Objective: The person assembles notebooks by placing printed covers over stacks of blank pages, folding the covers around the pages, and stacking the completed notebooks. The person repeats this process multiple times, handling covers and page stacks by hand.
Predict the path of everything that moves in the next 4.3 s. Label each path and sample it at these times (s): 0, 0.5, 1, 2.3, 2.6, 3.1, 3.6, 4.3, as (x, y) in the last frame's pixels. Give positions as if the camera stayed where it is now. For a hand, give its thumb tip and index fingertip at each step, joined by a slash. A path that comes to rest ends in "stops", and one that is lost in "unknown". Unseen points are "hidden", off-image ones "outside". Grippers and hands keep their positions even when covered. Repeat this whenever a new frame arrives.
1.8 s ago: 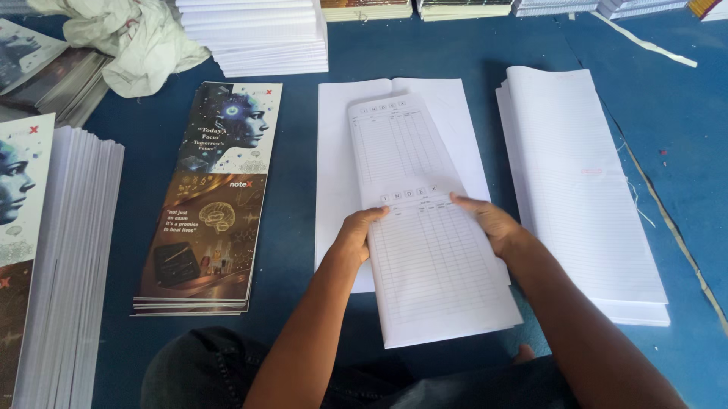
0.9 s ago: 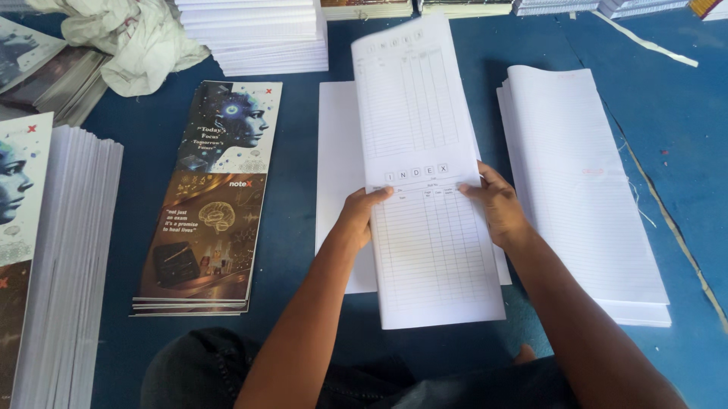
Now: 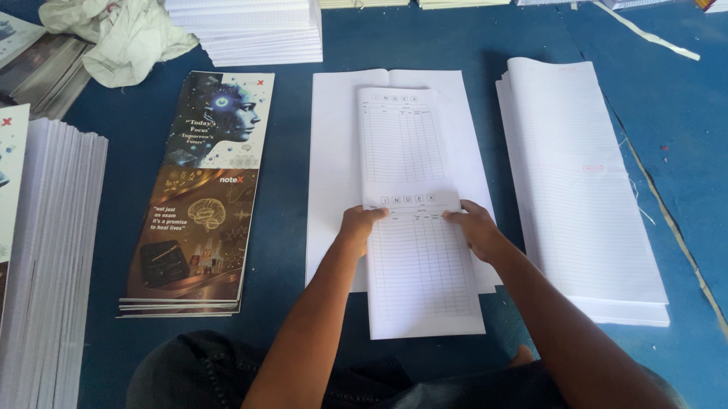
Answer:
left hand: (386, 212)/(385, 210) (381, 206)/(380, 207) (372, 220)/(378, 226) (305, 207)/(307, 206) (253, 213)/(232, 200) (271, 228)/(236, 210) (256, 216)/(255, 210) (253, 228)/(236, 193)
right hand: (444, 213)/(450, 208) (434, 223)/(448, 205) (437, 217)/(448, 202) (436, 224)/(445, 211) (435, 224)/(443, 213) (433, 227)/(441, 215) stops

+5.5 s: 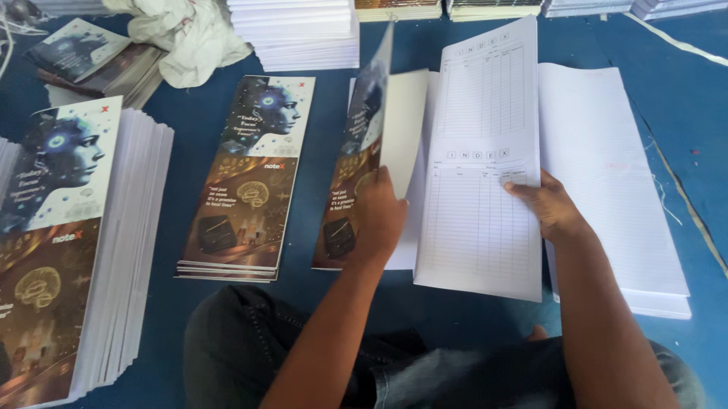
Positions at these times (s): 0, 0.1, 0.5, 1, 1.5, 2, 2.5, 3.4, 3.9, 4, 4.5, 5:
folded page bundle with index sheet: (482, 165) (486, 163) (467, 174) (473, 181) (482, 182) (480, 171) (481, 165) hidden hidden hidden hidden hidden
printed noteX notebook cover: (366, 165) (375, 165) (396, 171) (413, 175) (424, 178) (422, 172) (424, 170) (426, 168) (428, 164) stops
left hand: (401, 201)/(382, 170) (414, 204)/(397, 176) (430, 201)/(432, 176) (448, 212)/(447, 188) (450, 207)/(452, 207) (382, 203)/(369, 184) (383, 202)/(374, 182) (384, 201)/(376, 182) (388, 200)/(378, 182) (388, 200)/(379, 181) (394, 205)/(383, 180) (389, 202)/(382, 176)
right hand: (502, 189)/(513, 168) (506, 189)/(519, 166) (490, 193)/(497, 179) (468, 197)/(469, 184) (462, 200)/(462, 190) (462, 194)/(461, 180) (464, 191)/(463, 182) (464, 191)/(461, 178) (464, 195)/(460, 191) (464, 201)/(462, 192) (468, 207)/(465, 198) (471, 202)/(466, 197)

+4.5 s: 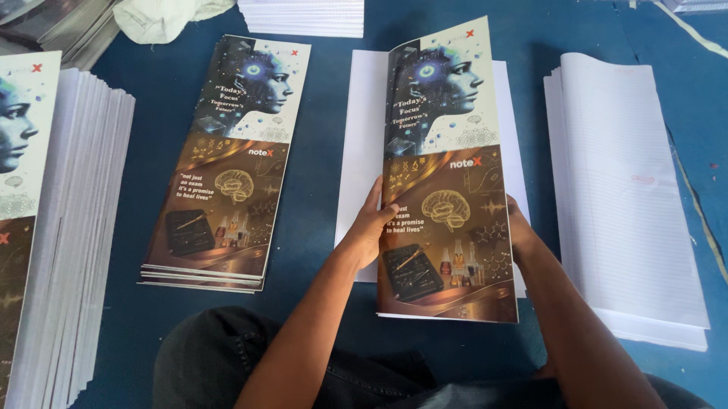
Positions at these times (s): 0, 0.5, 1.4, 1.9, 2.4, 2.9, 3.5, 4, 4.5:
printed noteX notebook cover: (444, 166) (442, 162) (440, 166) (436, 173) (433, 180) (428, 179) (427, 182) (428, 180) (422, 189)
left hand: (397, 207)/(385, 175) (393, 204)/(385, 171) (380, 175)/(389, 176) (387, 184)/(391, 182) (386, 187)/(389, 185) (380, 186)/(383, 183) (382, 185)/(385, 181) (386, 203)/(385, 191) (383, 207)/(378, 186)
right hand: (477, 210)/(473, 200) (481, 205)/(474, 198) (472, 213)/(467, 204) (474, 208)/(465, 204) (469, 208)/(462, 201) (479, 198)/(466, 194) (473, 200)/(462, 203) (475, 197)/(461, 200) (453, 210)/(452, 214)

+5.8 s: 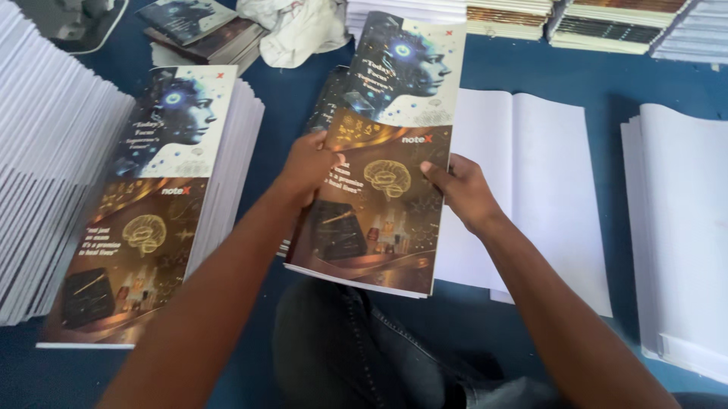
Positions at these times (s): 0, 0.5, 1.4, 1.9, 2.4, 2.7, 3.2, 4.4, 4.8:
printed noteX notebook cover: (387, 145) (274, 134) (167, 181) (171, 193) (179, 191) (182, 191) (180, 192) (172, 187) (172, 187)
left hand: (342, 158)/(344, 141) (222, 156)/(226, 135) (110, 207)/(111, 184) (120, 215)/(121, 193) (129, 212)/(119, 214) (134, 216)/(119, 221) (132, 218)/(112, 204) (138, 192)/(135, 180) (219, 161)/(220, 151)
right hand: (424, 165)/(421, 168) (325, 158)/(316, 161) (206, 208)/(202, 198) (201, 223)/(200, 214) (207, 221)/(214, 217) (205, 224)/(213, 219) (201, 226)/(213, 215) (300, 179)/(312, 151) (381, 183)/(397, 158)

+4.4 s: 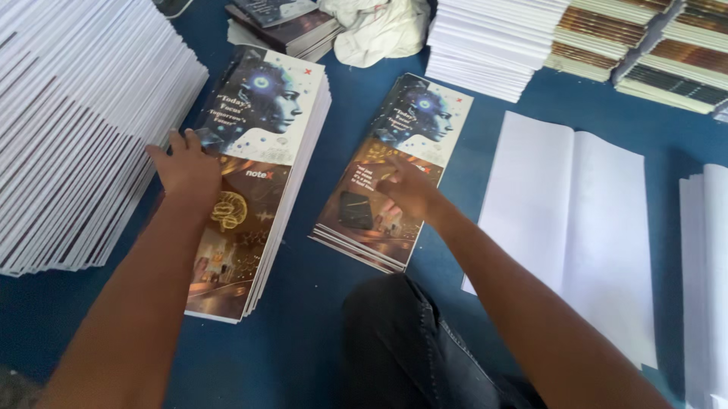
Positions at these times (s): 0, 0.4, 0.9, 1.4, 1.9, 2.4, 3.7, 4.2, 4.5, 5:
large white index sheet: (568, 222) (568, 222) (568, 222) (568, 222) (576, 226) (583, 226) (584, 224) (584, 223) (581, 225) (579, 228)
left hand: (207, 172)/(204, 159) (303, 155)/(304, 145) (474, 212)/(474, 201) (480, 258)/(471, 247) (491, 262)/(487, 269) (521, 261)/(514, 270) (490, 246)/(473, 238) (517, 251)/(503, 259) (506, 266)/(504, 260) (505, 269)/(501, 266)
right hand: (378, 184)/(388, 158) (461, 201)/(474, 177) (553, 266)/(564, 244) (559, 308)/(571, 283) (551, 315)/(568, 290) (540, 300)/(542, 284) (551, 284)/(551, 293) (534, 300)/(533, 302) (544, 298)/(541, 291) (652, 287)/(657, 275)

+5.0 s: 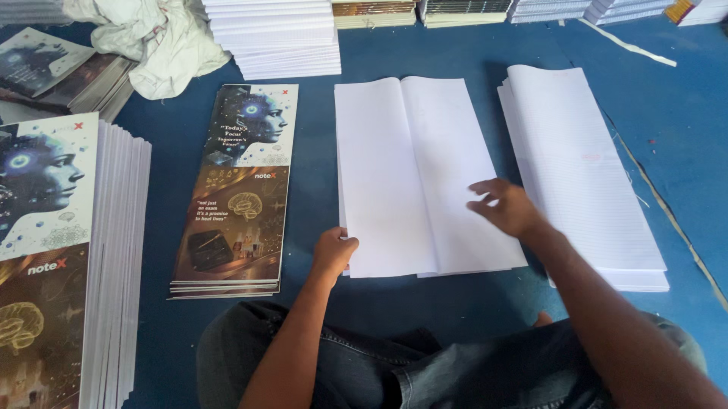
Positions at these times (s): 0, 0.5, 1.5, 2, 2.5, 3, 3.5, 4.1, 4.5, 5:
large white index sheet: (419, 172) (419, 170) (418, 169) (419, 165) (420, 162) (420, 160) (418, 161) (413, 173) (410, 165) (445, 173)
folded bundle of ruled pages: (577, 164) (576, 160) (574, 163) (564, 164) (564, 168) (568, 162) (557, 145) (472, 156) (461, 159) (485, 164)
left hand: (355, 242)/(356, 239) (355, 241)/(355, 237) (353, 242)/(353, 237) (352, 241)/(353, 238) (353, 237)/(352, 236) (353, 231)/(350, 230) (348, 221)/(350, 207) (353, 215)/(350, 186) (406, 212)/(405, 180) (399, 193)/(389, 181)
right hand: (470, 206)/(475, 192) (528, 221)/(547, 193) (551, 199)/(564, 200) (568, 184)/(604, 189) (569, 187)/(615, 190) (585, 173)/(602, 175) (576, 148)/(583, 134) (489, 159)/(492, 146) (477, 161)/(481, 153) (473, 156)/(475, 152)

